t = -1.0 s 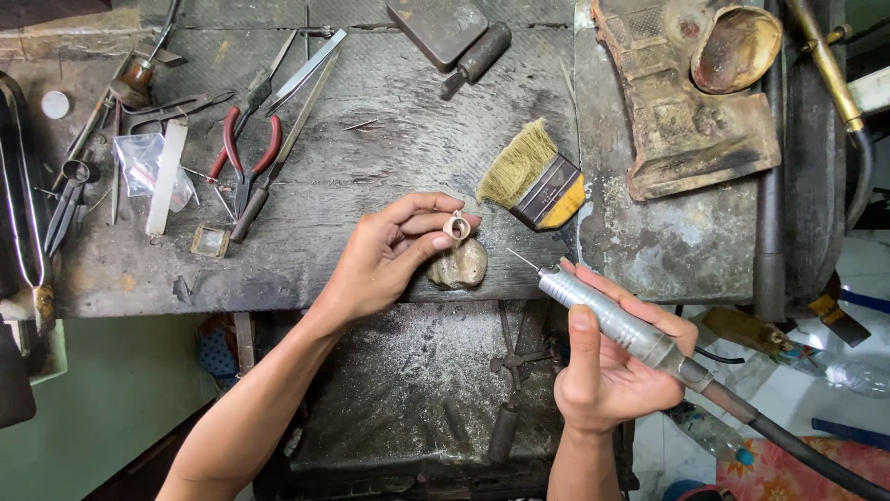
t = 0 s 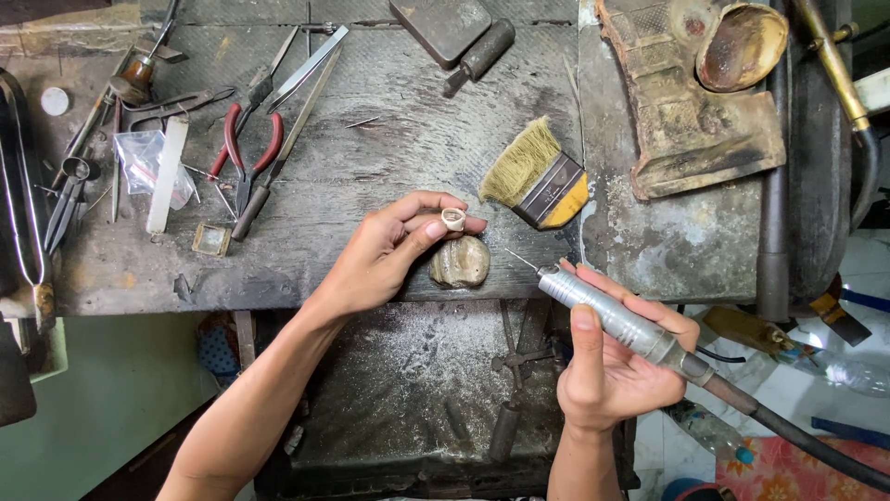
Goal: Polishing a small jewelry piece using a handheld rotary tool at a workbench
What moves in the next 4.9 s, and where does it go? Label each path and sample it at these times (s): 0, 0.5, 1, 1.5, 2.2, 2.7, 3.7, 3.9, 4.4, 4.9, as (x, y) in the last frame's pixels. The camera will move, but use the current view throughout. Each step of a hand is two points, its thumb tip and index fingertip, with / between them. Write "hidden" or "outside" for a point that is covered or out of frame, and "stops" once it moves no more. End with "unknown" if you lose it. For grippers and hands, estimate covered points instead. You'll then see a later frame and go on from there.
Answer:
small silver ring: (453, 220) (454, 223) (457, 230) (470, 236) (475, 240) (474, 240) (475, 241) (476, 237) (465, 232) (460, 227)
silver rotary tool handpiece: (612, 319) (611, 319) (611, 316) (592, 308) (574, 306) (568, 307) (567, 309) (594, 318) (610, 308) (623, 306)
left hand: (444, 224)/(463, 210) (448, 235)/(452, 206) (453, 247)/(458, 222) (465, 244)/(468, 228) (463, 241)/(466, 245) (458, 239)/(461, 247) (464, 245)/(468, 245) (463, 242)/(467, 242) (457, 247)/(465, 206) (453, 246)/(453, 202)
right hand: (584, 308)/(631, 305) (584, 308)/(629, 306) (584, 307)/(631, 305) (566, 306)/(615, 301) (541, 297)/(590, 296) (523, 284)/(563, 281) (512, 287)/(552, 275) (554, 299)/(592, 291) (579, 302)/(613, 286) (593, 304)/(635, 286)

